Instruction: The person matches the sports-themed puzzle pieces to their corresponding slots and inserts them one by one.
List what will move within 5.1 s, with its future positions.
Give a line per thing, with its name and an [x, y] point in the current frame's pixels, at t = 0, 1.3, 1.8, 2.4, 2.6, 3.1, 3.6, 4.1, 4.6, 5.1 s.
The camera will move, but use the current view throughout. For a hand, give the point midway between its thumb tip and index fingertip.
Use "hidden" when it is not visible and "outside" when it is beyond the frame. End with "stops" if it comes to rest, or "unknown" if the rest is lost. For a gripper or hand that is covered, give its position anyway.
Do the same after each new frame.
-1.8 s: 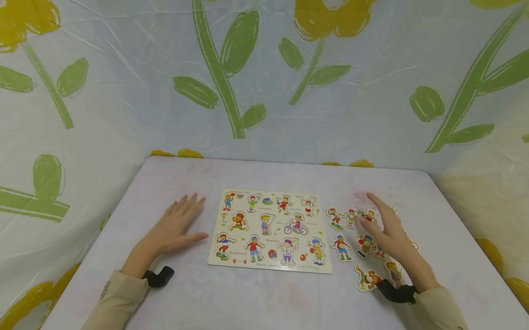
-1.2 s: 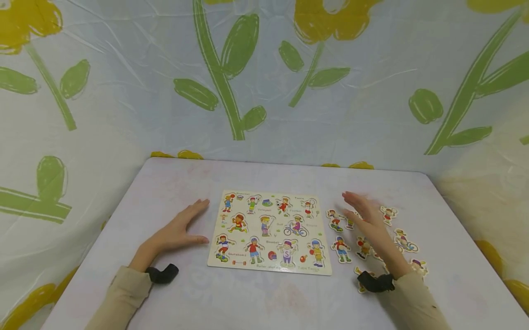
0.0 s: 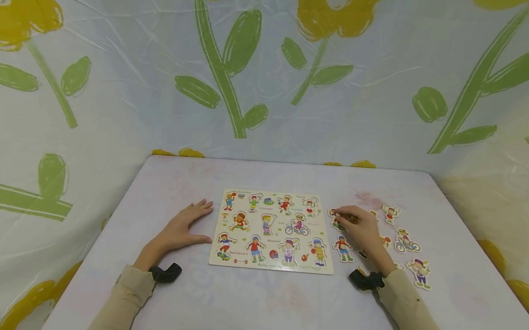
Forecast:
skateboarder puzzle piece: [336, 219] [335, 219] [335, 218] [329, 214] [325, 212] [312, 207] [294, 205] [276, 209] [257, 214] [240, 227]
right hand: [345, 214] [345, 214] [344, 212] [337, 207] [333, 205] [319, 200] [301, 198] [283, 202] [263, 208] [247, 220]

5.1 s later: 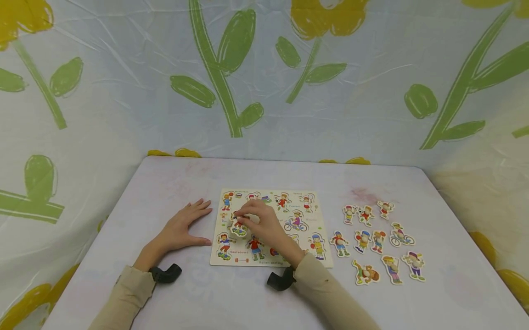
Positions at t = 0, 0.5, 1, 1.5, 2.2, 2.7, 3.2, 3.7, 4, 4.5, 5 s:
skateboarder puzzle piece: [238, 225] [229, 238] [225, 245] stops
right hand: [245, 218] [236, 231] [233, 238] [231, 241] [231, 240] [231, 241] [248, 237] [272, 231] [284, 229] [307, 224] [332, 227]

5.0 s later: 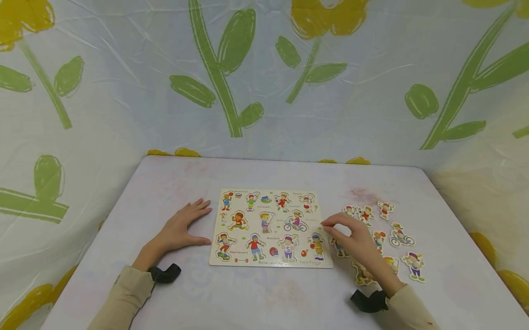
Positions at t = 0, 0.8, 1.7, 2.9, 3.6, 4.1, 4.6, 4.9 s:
roller skater puzzle piece: [339, 246] [341, 245] [340, 245] [336, 244] [312, 243] [292, 245] [274, 248] [266, 248]
right hand: [332, 227] [344, 240] [344, 245] [343, 243] [316, 241] [296, 243] [278, 247] [271, 247]

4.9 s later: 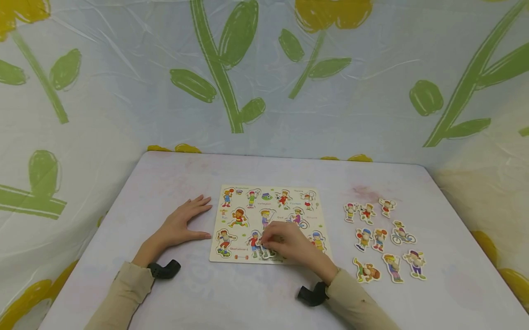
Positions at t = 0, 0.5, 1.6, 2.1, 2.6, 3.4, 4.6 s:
roller skater puzzle piece: [266, 246] [256, 245] stops
right hand: [271, 245] [261, 244] [261, 246] [270, 237] [285, 229] [307, 216] [351, 198]

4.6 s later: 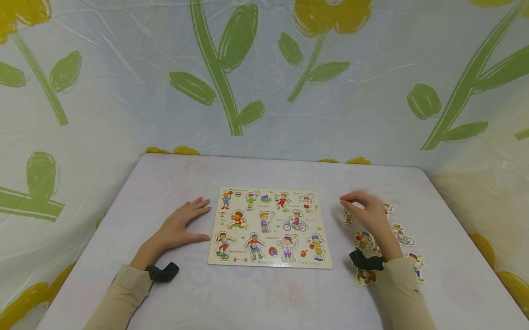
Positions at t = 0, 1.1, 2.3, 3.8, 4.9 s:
green-shirted badminton player puzzle piece: [348, 215] [349, 215] [342, 213] [329, 205] [289, 196]
right hand: [350, 200] [357, 213] [352, 211] [338, 204] [297, 194]

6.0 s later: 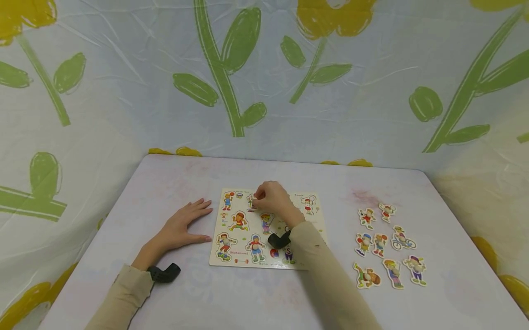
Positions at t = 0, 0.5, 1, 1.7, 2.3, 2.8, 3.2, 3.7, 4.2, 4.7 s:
right hand: [264, 200] [262, 201] [261, 203] [261, 202] [262, 195] [274, 187] [302, 188] [340, 195] [371, 205] [375, 216]

